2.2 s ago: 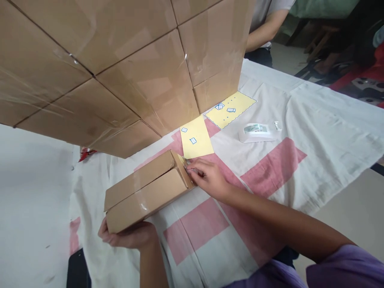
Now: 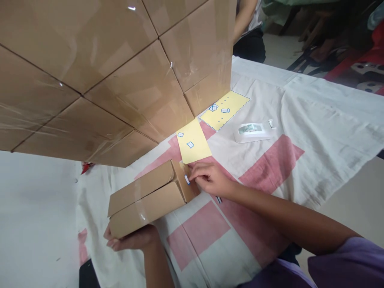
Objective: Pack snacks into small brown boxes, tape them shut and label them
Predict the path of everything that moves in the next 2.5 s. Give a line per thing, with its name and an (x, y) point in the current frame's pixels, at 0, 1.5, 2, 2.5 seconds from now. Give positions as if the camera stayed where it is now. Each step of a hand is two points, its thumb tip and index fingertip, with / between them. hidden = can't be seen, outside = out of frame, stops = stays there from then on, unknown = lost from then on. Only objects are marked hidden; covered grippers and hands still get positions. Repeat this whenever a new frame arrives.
taped brown cardboard box: (151, 198) (152, 201) (201, 122) (245, 51)
small blue-edged white label: (187, 179) (190, 185) (219, 119) (243, 63)
left hand: (109, 243)/(120, 230) (111, 234)/(117, 214) (167, 199)/(171, 191) (171, 198)/(179, 193)
right hand: (196, 177)/(189, 184) (195, 220)/(178, 163) unknown

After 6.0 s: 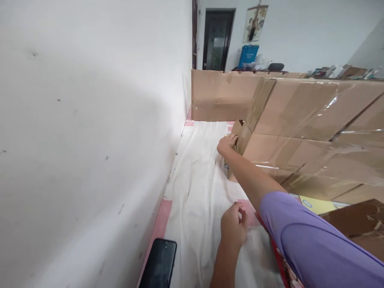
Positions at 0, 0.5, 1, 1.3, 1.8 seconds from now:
open brown box with notched flaps: hidden (233, 133) (218, 141) (203, 150) (250, 206)
yellow snack carton: hidden (219, 152) (210, 164) (199, 177) (276, 249)
red snack packet: (282, 264) (282, 264) (282, 264) (282, 264) (310, 272)
left hand: (244, 213)/(247, 210) (244, 214)/(249, 214) (240, 210)/(245, 212) (258, 221)/(263, 221) outside

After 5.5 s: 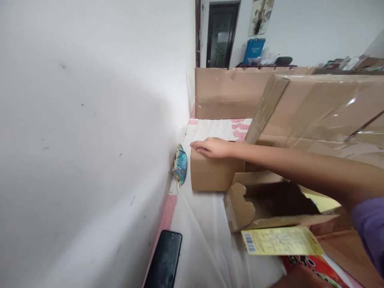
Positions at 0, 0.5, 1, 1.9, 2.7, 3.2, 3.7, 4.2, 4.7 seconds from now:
small brown cardboard box: (351, 250) (351, 250) (351, 250) (359, 256) (323, 261) (334, 273) (332, 266) (324, 256) (313, 253)
blue snack bag: (179, 165) (183, 188) (187, 212) stops

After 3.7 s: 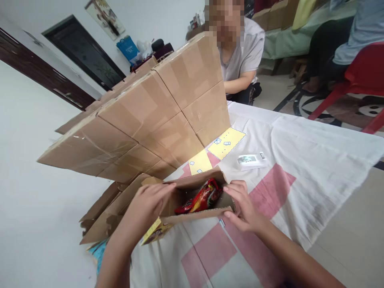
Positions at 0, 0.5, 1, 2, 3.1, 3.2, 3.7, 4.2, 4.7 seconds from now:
small brown cardboard box: (197, 200) (199, 195) (202, 195) (199, 199) (200, 199) (200, 200) (202, 198) (202, 192) (199, 195)
strip of clear tape: hidden hidden hidden hidden hidden (264, 156) (266, 153) (207, 189) (201, 188)
left hand: (165, 197)/(176, 186) (178, 206)/(163, 188) (196, 219)/(191, 199) (192, 216)/(189, 200) (193, 215)/(190, 201) (193, 215)/(189, 200) (193, 214)/(190, 200) (204, 218)/(194, 202) (198, 212)/(191, 193)
right hand: (226, 210)/(224, 189) (218, 195)/(218, 165) (248, 157)/(249, 159) (264, 158)/(278, 157) (266, 161)/(273, 159) (266, 161)/(273, 159) (267, 155)/(272, 157) (203, 206)/(202, 202) (189, 200)/(194, 198)

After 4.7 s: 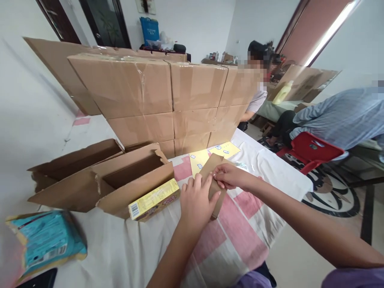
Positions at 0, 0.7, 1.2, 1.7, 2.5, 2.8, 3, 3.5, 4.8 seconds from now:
small brown cardboard box: (211, 180) (216, 181) (218, 185) (221, 187) (222, 187) (223, 186) (225, 185) (225, 185) (238, 181)
small blue-edged white label: hidden hidden hidden (229, 207) (232, 213) (233, 213) (235, 212) (244, 219) (246, 162)
strip of clear tape: (212, 175) (212, 178) (213, 179) (213, 182) (212, 182) (216, 183) (217, 181) (217, 181) hidden
left hand: (217, 190)/(212, 174) (218, 189)/(219, 177) (217, 192)/(219, 180) (216, 194)/(218, 183) (217, 193)/(218, 183) (218, 194)/(221, 184) (223, 201)/(230, 194) (236, 218)/(239, 225) (228, 182)/(228, 183)
right hand: (211, 179)/(215, 178) (231, 210)/(226, 214) (224, 213)/(228, 215) (231, 210)/(234, 211) (236, 211)/(232, 213) (238, 213)/(230, 212) (239, 212)/(234, 209) (251, 217)/(252, 213) (255, 161)/(252, 155)

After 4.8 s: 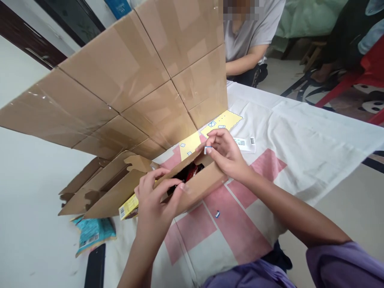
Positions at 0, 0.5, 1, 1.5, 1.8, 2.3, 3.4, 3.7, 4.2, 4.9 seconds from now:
small brown cardboard box: (193, 180) (195, 177) (194, 175) (194, 180) (194, 181) (194, 184) (193, 191) (197, 191) (197, 191) (193, 190)
small blue-edged white label: (206, 150) (212, 158) (225, 156) (226, 174) (226, 175) (225, 187) hidden hidden hidden hidden
left hand: (179, 184)/(182, 184) (185, 173)/(185, 177) (185, 168)/(180, 164) (184, 172)/(179, 163) (185, 173)/(179, 163) (183, 177)/(180, 165) (184, 179)/(184, 168) (189, 178)/(188, 167) (189, 177)/(187, 167) (142, 176)/(146, 172)
right hand: (209, 149)/(212, 138) (213, 155)/(215, 146) (224, 156)/(221, 147) (229, 174)/(220, 165) (227, 175)/(220, 165) (224, 185)/(219, 175) (217, 228)/(208, 181) (219, 223)/(214, 185) (218, 223)/(214, 187) (217, 222)/(219, 182)

